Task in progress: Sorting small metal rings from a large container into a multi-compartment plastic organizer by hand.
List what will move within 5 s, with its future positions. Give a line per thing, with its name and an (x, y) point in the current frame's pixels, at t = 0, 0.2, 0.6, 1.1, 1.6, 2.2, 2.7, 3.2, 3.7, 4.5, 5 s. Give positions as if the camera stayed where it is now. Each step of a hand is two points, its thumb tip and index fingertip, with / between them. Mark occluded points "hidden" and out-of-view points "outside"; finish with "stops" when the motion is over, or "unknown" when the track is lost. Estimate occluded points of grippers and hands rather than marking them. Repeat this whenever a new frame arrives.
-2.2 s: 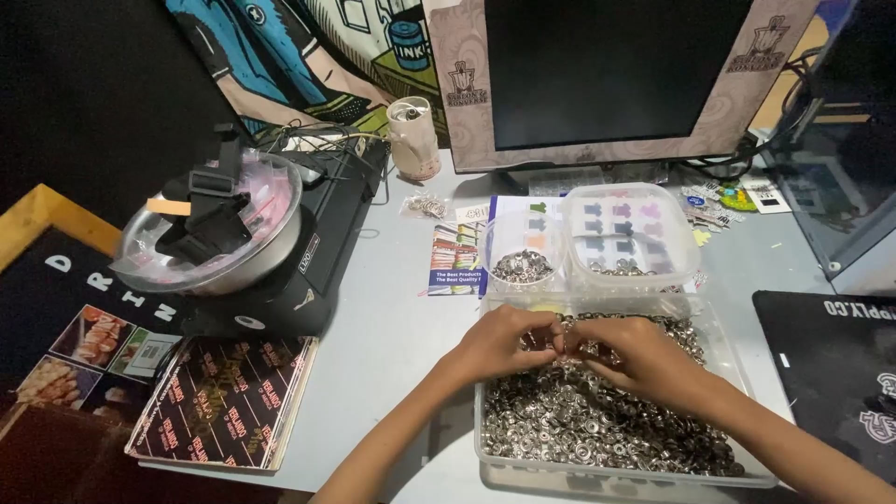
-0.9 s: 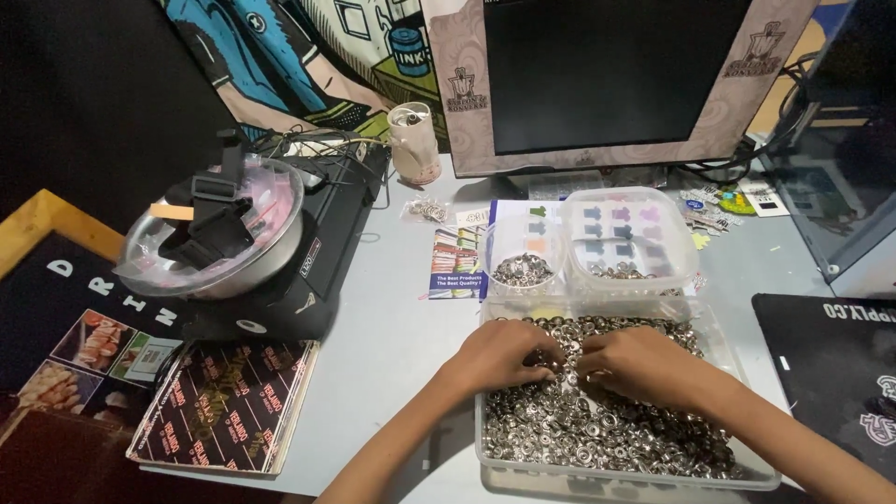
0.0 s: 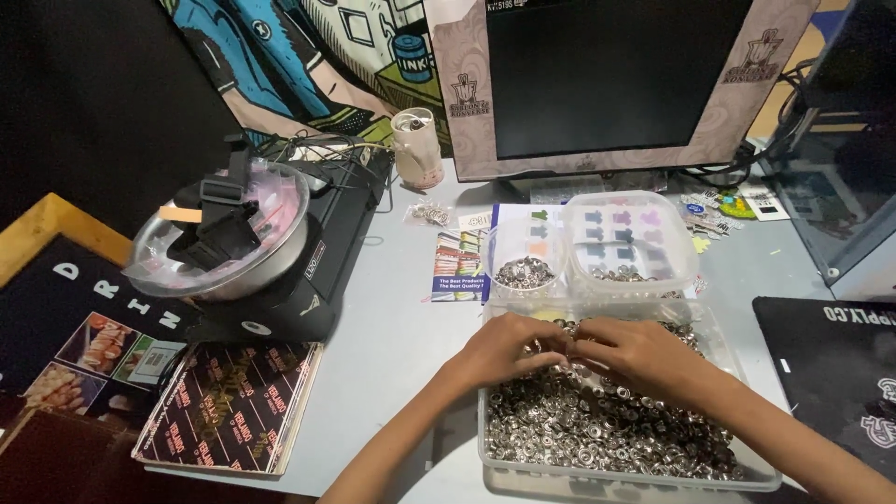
small silver metal ring: (568, 351) (566, 344) (515, 273) hidden hidden hidden hidden hidden hidden hidden hidden
left hand: (563, 360)/(568, 350) (563, 353)/(568, 343) (517, 283)/(510, 272) (538, 301)/(537, 291) (551, 371)/(552, 356) (547, 367)/(552, 356) (550, 362)/(553, 353) (556, 356)/(560, 348) (559, 358)/(559, 353) (560, 348)/(554, 339) (559, 353)/(562, 333)
right hand: (586, 360)/(569, 354) (586, 356)/(576, 351) (584, 355)/(571, 351) (574, 432)/(557, 407) (618, 362)/(599, 353) (610, 359)/(597, 352) (591, 350)/(573, 343) (579, 359)/(561, 349) (585, 368)/(563, 351) (587, 349)/(567, 336) (597, 328)/(585, 315)

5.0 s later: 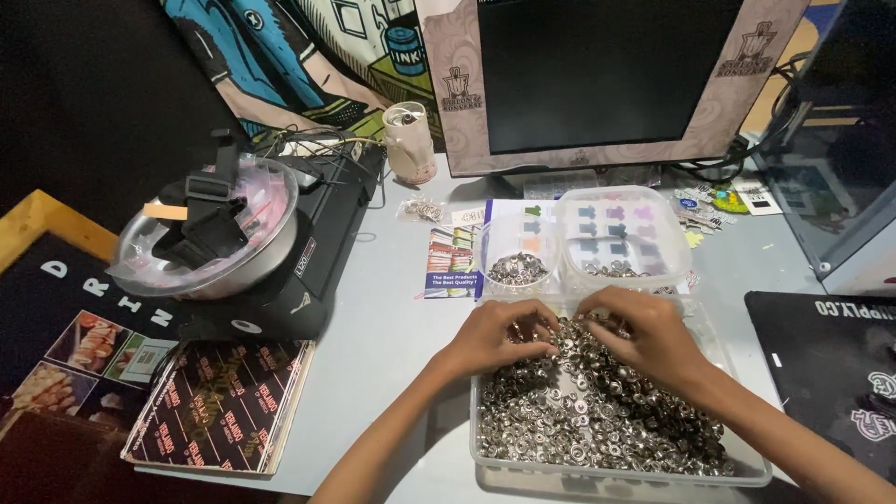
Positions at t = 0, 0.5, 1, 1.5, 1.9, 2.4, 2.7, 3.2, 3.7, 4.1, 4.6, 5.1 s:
small silver metal ring: (557, 340) (563, 333) (558, 344) (556, 342) (559, 345) (557, 349) (563, 350) (561, 344) (530, 263) hidden hidden hidden
left hand: (553, 351)/(556, 330) (555, 348)/(563, 325) (552, 354)/(557, 337) (551, 346)/(552, 333) (551, 349)/(551, 336) (551, 354)/(552, 341) (551, 356)/(553, 342) (550, 354)/(553, 339) (536, 368)/(544, 357) (536, 366)/(539, 355) (535, 364)/(541, 354) (547, 352)/(551, 338)
right hand: (590, 325)/(579, 312) (585, 331)/(573, 322) (581, 350)/(568, 353) (569, 352)/(556, 325) (574, 347)/(557, 334) (578, 355)/(550, 338) (580, 357)/(562, 346) (580, 354)/(559, 342) (540, 277)/(536, 269) (575, 342)/(563, 341) (587, 370)/(578, 357) (572, 348)/(559, 335)

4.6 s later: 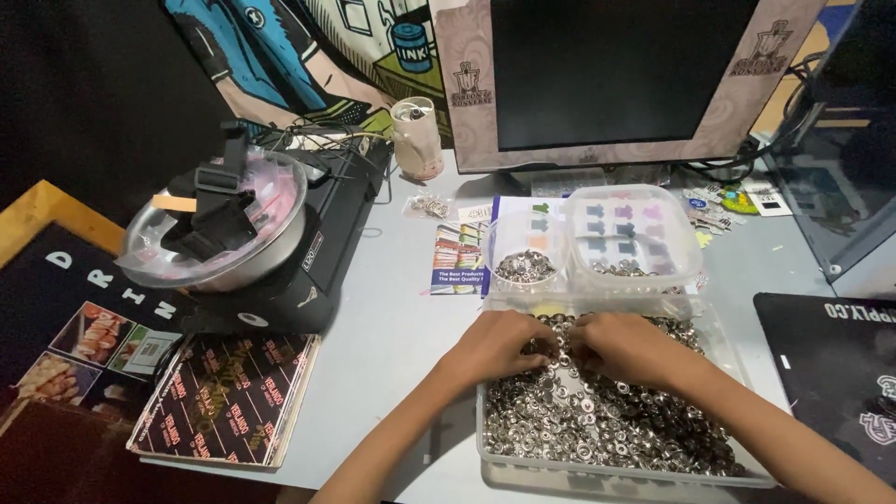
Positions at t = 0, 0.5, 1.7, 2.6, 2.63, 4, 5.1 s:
small silver metal ring: hidden (565, 344) (566, 321) (535, 288) (528, 281) hidden hidden
left hand: (542, 363)/(549, 353) (555, 352)/(559, 337) (565, 318)/(562, 318) (532, 291)/(530, 289) (527, 286)/(524, 284) (545, 340)/(549, 335) (562, 349)/(562, 342)
right hand: (594, 370)/(584, 357) (580, 347)/(567, 334) (570, 331)/(561, 320) (571, 332)/(561, 322) (570, 341)/(559, 331) (623, 350)/(595, 329) (588, 355)/(583, 350)

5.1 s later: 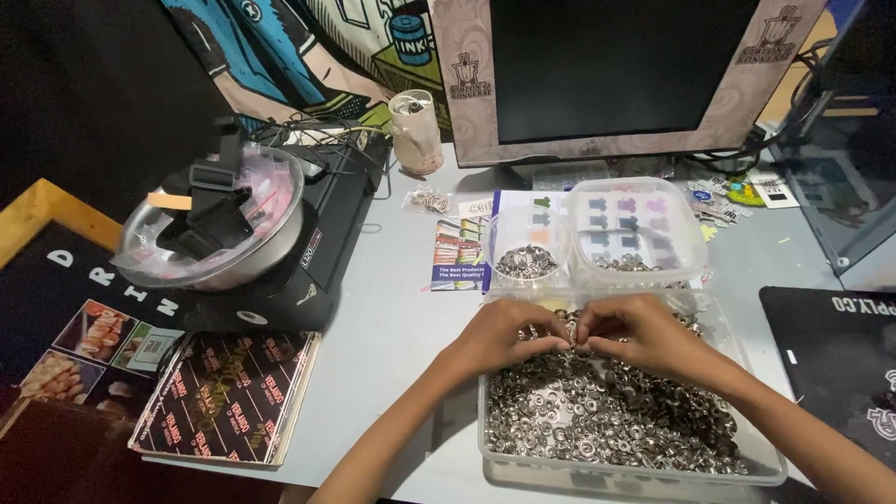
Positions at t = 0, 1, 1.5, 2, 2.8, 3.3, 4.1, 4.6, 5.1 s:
small silver metal ring: (574, 343) (620, 264) hidden hidden hidden hidden hidden hidden hidden
left hand: (564, 346)/(564, 338) (552, 353)/(558, 337) (557, 374)/(560, 369) (538, 331)/(546, 322) (530, 343)/(546, 334) (534, 342)/(544, 335) (539, 342)/(547, 334) (539, 341)/(551, 336) (547, 348)/(567, 321)
right hand: (591, 351)/(585, 346) (624, 276)/(624, 257) (618, 341)/(588, 335) (615, 345)/(593, 340) (605, 349)/(594, 343) (606, 297)/(594, 292) (579, 381)/(570, 363) (610, 333)/(604, 330) (591, 340)/(572, 332)

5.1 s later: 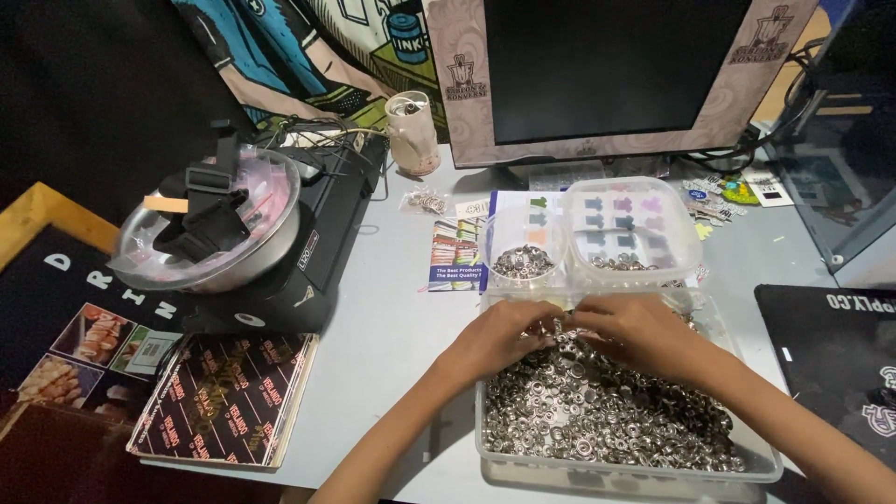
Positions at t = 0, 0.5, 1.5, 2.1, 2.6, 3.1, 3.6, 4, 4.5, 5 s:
small silver metal ring: hidden hidden hidden hidden (570, 355) (622, 257) hidden hidden hidden hidden
small silver metal ring: hidden hidden hidden hidden hidden hidden hidden hidden (563, 350) (565, 327)
left hand: (544, 346)/(563, 319) (556, 359)/(565, 329) (545, 358)/(552, 345) (547, 354)/(553, 348) (558, 357)/(561, 352) (550, 369)/(556, 363) (547, 366)/(556, 358) (550, 365)/(557, 356) (558, 357)/(563, 346) (563, 332)/(566, 314)
right hand: (587, 338)/(568, 331) (580, 357)/(555, 347) (582, 390)/(573, 390) (595, 360)/(574, 359) (587, 358)/(553, 336) (628, 267)/(623, 253) (592, 374)/(577, 370) (590, 381)/(579, 377) (578, 350)/(564, 346) (580, 328)/(567, 324)

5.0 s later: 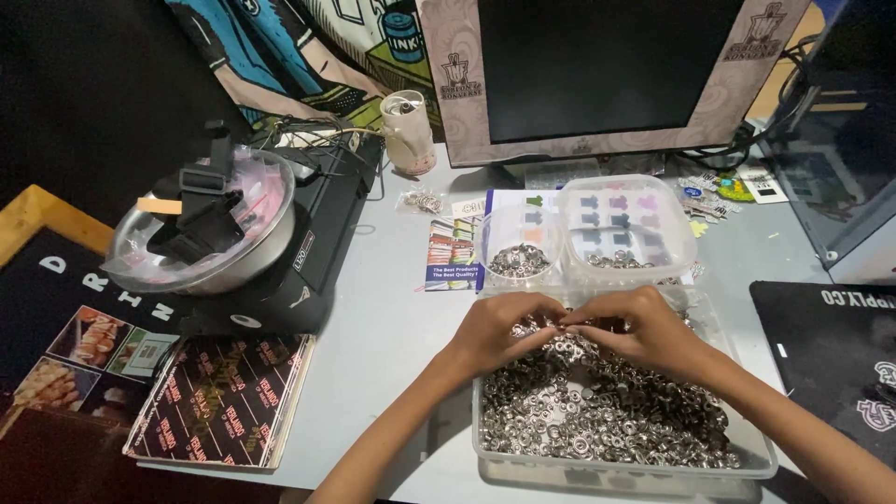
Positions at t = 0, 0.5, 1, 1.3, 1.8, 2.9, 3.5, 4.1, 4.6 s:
small silver metal ring: (561, 326) (564, 323) (509, 261) hidden hidden hidden hidden hidden hidden
left hand: (560, 331)/(563, 313) (557, 330)/(555, 324) (510, 270)/(507, 260) (519, 275)/(524, 272) (552, 342)/(557, 333) (542, 365)/(557, 359) (551, 350)/(560, 342) (565, 344)/(570, 324) (566, 342)/(567, 327)
right hand: (577, 326)/(563, 323) (577, 326)/(567, 321) (572, 340)/(568, 336) (613, 334)/(613, 327) (590, 378)/(594, 376) (660, 331)/(638, 346) (579, 348)/(564, 338) (585, 347)/(568, 313) (580, 337)/(573, 311)

